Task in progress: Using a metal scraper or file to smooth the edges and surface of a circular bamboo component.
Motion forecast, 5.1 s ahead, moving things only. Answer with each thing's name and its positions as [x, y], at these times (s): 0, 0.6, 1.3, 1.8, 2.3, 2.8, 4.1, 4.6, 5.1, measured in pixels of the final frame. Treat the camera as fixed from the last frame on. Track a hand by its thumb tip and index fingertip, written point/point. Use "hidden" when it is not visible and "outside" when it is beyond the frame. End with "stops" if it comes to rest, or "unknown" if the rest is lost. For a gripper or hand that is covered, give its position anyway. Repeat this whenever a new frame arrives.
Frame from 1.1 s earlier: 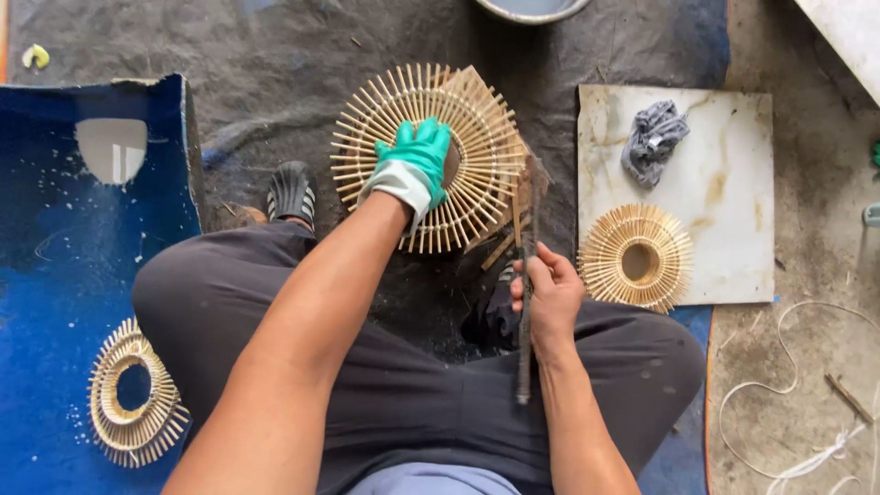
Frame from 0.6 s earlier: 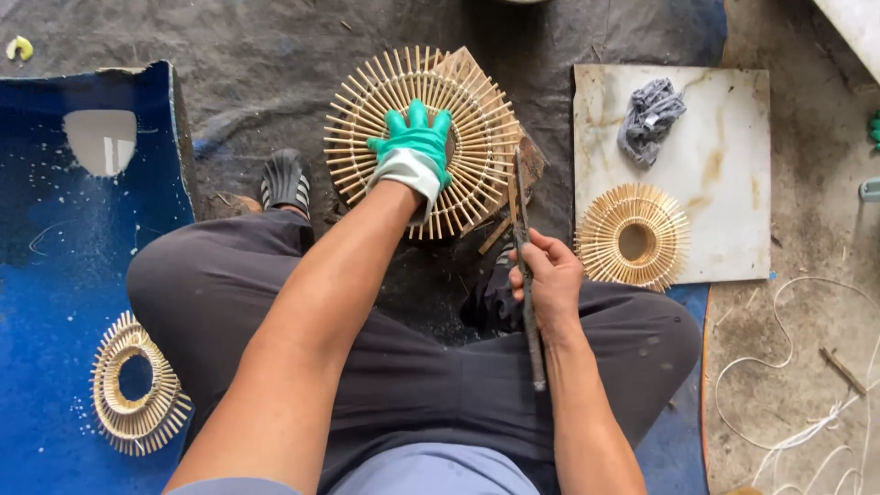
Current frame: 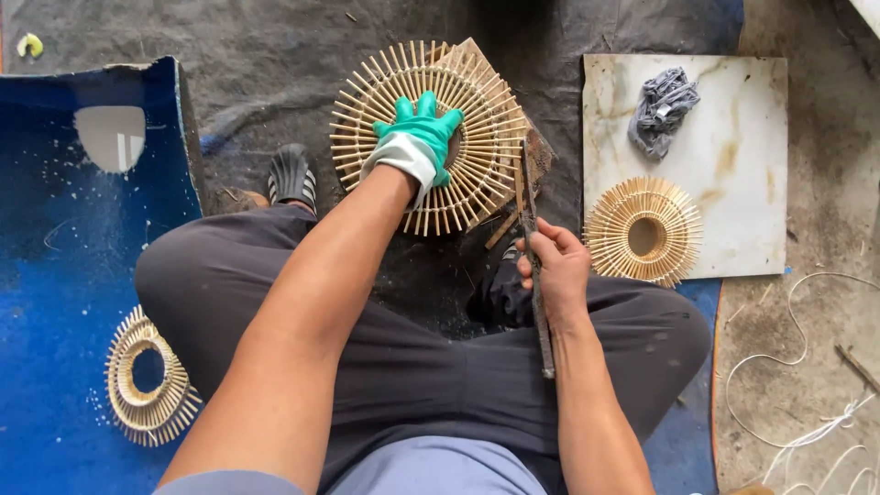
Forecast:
left hand: [439, 190]/[460, 129] [445, 174]/[447, 110] [438, 172]/[451, 113] [433, 180]/[455, 120] [443, 191]/[461, 127] [432, 190]/[447, 112] [439, 188]/[444, 109] [441, 185]/[447, 119] [454, 180]/[417, 116]

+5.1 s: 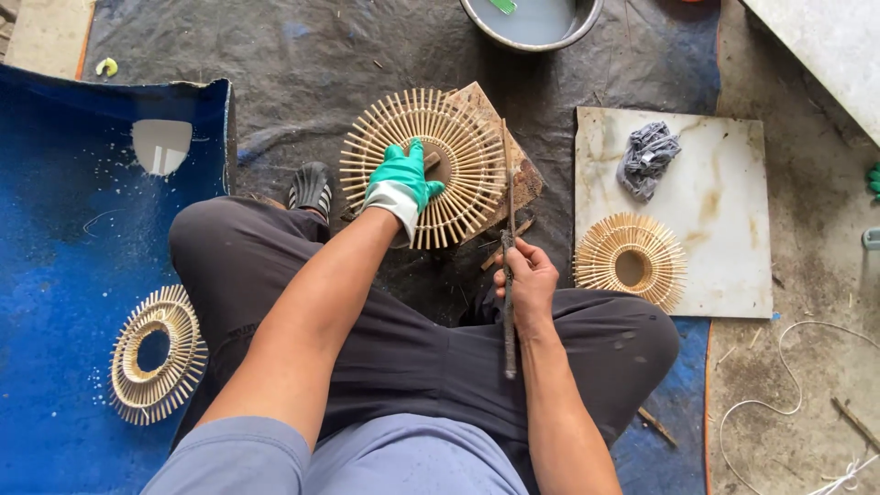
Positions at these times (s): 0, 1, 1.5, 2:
long dark metal knife: [509, 253] [527, 252] [523, 263] [517, 267]
left hand: [441, 189]/[413, 136] [437, 183]/[407, 141] [442, 188]/[417, 157] [454, 184]/[422, 150]
right hand: [511, 249]/[512, 238] [525, 236]/[529, 222] [522, 246]/[523, 234] [519, 246]/[521, 235]

